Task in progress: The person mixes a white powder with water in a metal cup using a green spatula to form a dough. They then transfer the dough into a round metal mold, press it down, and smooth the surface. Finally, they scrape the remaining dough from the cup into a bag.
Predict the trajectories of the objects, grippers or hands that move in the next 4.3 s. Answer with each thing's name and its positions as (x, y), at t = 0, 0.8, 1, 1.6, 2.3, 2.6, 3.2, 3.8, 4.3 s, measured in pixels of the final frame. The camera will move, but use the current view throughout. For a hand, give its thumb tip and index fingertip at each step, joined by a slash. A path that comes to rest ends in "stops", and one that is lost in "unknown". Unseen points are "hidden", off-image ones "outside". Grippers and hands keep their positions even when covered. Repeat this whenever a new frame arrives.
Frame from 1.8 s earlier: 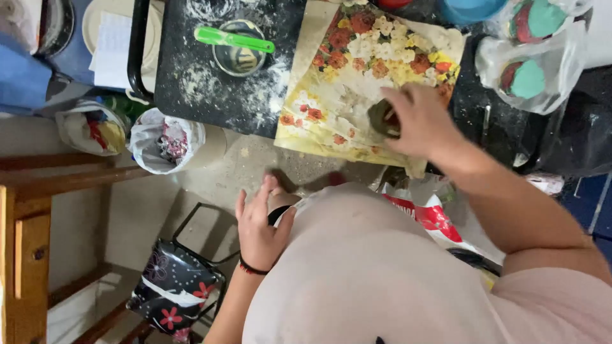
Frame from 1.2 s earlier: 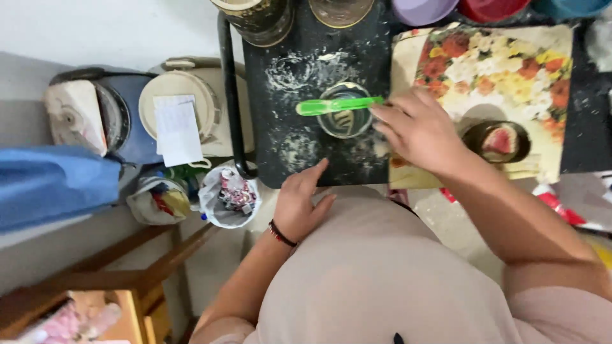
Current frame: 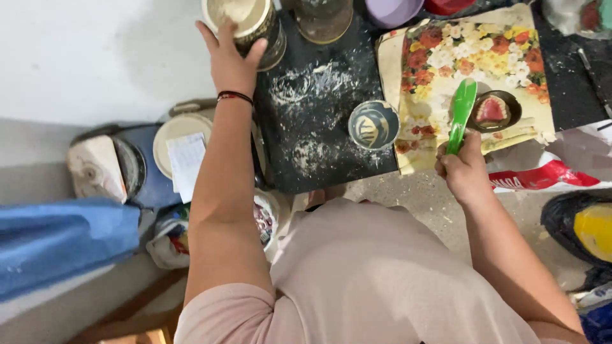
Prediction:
green spatula: (461, 115) (362, 132) (318, 130) (355, 139) (416, 118) (392, 132) (346, 148) (380, 126) (391, 124)
white-rimmed jar of powder: (245, 24) (303, 135) (312, 141) (327, 135) (325, 126) (324, 128) (328, 137) (330, 132) (323, 124)
left hand: (262, 41)/(237, 24) (297, 171)/(282, 147) (305, 174)/(295, 151) (335, 171)/(324, 152) (328, 160)/(314, 144) (327, 162)/(312, 145) (340, 172)/(327, 155) (341, 166)/(330, 150) (328, 158)/(313, 141)
right hand: (447, 159)/(457, 144) (387, 136)/(392, 126) (330, 140)/(327, 131) (374, 123)/(372, 130) (443, 105)/(436, 113) (405, 151)/(399, 147) (358, 136)/(356, 141) (407, 112)/(407, 119) (404, 142)/(399, 137)

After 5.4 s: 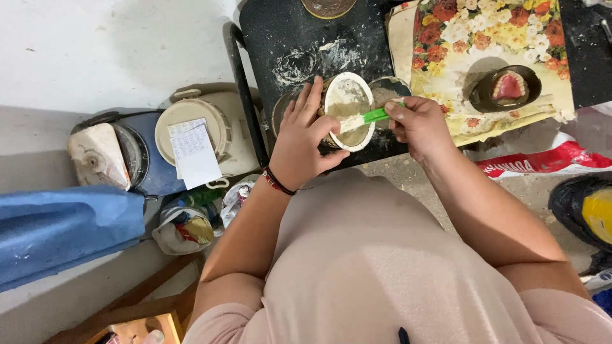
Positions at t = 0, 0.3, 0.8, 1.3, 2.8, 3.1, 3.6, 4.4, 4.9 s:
green spatula: (368, 117) (413, 91) (409, 101) (426, 96) (422, 92) (410, 98) (413, 108) (396, 118) (396, 118)
metal mixing cup: (388, 94) (388, 94) (388, 94) (388, 94) (388, 94) (388, 94) (388, 94) (388, 94) (376, 96)
white-rimmed jar of powder: (337, 113) (338, 107) (331, 104) (332, 108) (327, 99) (327, 102) (303, 106) outside outside
left hand: (348, 151)/(335, 133) (347, 145)/(335, 127) (337, 140)/(321, 123) (338, 145)/(323, 129) (334, 134)/(317, 117) (333, 137)/(316, 120) (305, 137)/(287, 126) (262, 15)/(244, 7) (350, 114)/(345, 95)
right hand: (384, 101)/(391, 112) (451, 77)/(440, 83) (422, 107)/(416, 96) (455, 88)/(448, 83) (439, 91)/(438, 100) (429, 106)/(425, 98) (424, 110)/(423, 106) (432, 19)/(440, 8) (402, 11)/outside

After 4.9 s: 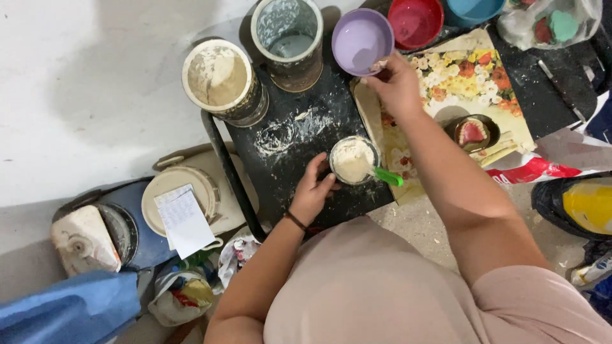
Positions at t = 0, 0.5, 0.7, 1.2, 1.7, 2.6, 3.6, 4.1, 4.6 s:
green spatula: (381, 174) (381, 174) (381, 174) (381, 174) (381, 174) (381, 174) (380, 171) (390, 170) (374, 161)
purple bowl: (362, 42) (388, 116) (387, 122) (386, 126) (383, 128) (381, 68) (360, 66) stops
left hand: (333, 174)/(324, 155) (333, 166)/(325, 145) (332, 180)/(324, 157) (336, 198)/(328, 172) (336, 200)/(328, 174) (323, 205)/(310, 177) (365, 186)/(342, 129) (367, 198)/(347, 144) (365, 196)/(344, 146)
right hand: (363, 79)/(369, 60) (404, 153)/(409, 131) (405, 160)/(410, 141) (402, 157)/(410, 149) (402, 157)/(409, 152) (388, 97)/(398, 92) (371, 179)/(368, 165) (380, 179)/(374, 166) (363, 169)/(358, 157)

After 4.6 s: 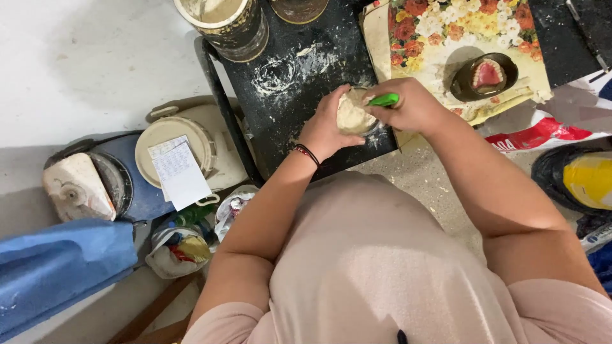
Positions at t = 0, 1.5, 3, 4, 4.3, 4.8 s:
green spatula: (379, 100) (373, 100) (377, 129) stops
red bowl: hidden hidden (417, 57) (399, 82) (399, 83) (439, 8)
left hand: (366, 140)/(347, 87) (357, 124)/(350, 88) (345, 154)/(327, 120) (348, 160)/(330, 123) (349, 160)/(329, 121) (340, 157)/(321, 122)
right hand: (367, 110)/(362, 96) (362, 113)/(358, 102) (426, 93)/(437, 80) (415, 110)/(424, 95) (415, 110)/(425, 100) (448, 45)/(457, 35)

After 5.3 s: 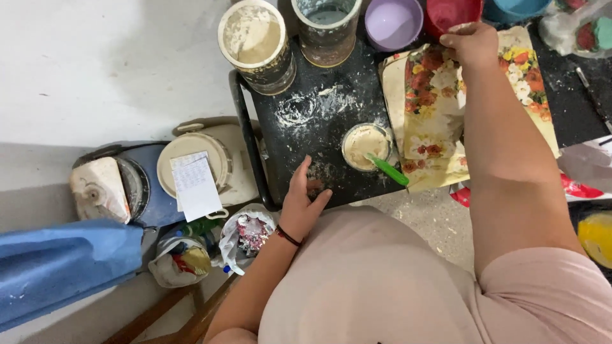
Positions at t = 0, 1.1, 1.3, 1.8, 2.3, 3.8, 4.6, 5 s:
green spatula: (385, 168) (386, 160) (385, 136) (381, 134) (376, 143) (378, 140) (379, 159) (397, 133)
left hand: (330, 189)/(308, 158) (372, 172)/(359, 121) (372, 174)/(358, 123) (370, 168)/(359, 123) (372, 170)/(361, 122) (375, 169)/(359, 124) (372, 169)/(361, 122) (365, 174)/(346, 117)
right hand: (440, 37)/(453, 35) (376, 167)/(369, 160) (374, 143)/(369, 136) (366, 144)/(365, 139) (362, 152)/(360, 145) (359, 144)/(357, 139) (360, 164)/(366, 159) (406, 121)/(402, 122)

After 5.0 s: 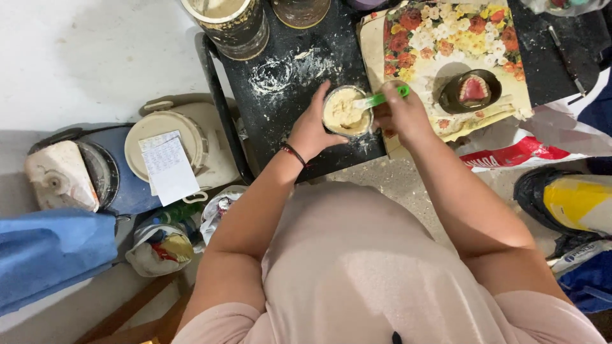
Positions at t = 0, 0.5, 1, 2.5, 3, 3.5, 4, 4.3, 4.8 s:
green spatula: (379, 97) hidden hidden hidden (406, 95) (413, 94) (420, 94) (424, 94) (446, 110)
metal mixing cup: (347, 111) (380, 145) (377, 123) (382, 101) (379, 104) (384, 102) (385, 103) (393, 103) (402, 108)
left hand: (347, 141)/(326, 82) (346, 124)/(383, 111) (357, 114)/(375, 90) (353, 92)/(369, 79) (346, 97)/(366, 85) (358, 89)/(371, 78) (356, 92)/(368, 80) (365, 88)/(379, 75) (372, 88)/(396, 80)
right hand: (388, 83)/(384, 86) (388, 118)/(380, 122) (415, 76)/(394, 82) (423, 109)/(433, 114) (426, 113)/(440, 98) (434, 107)/(439, 119) (442, 107)/(448, 116) (438, 95)/(449, 107) (475, 114)/(459, 111)

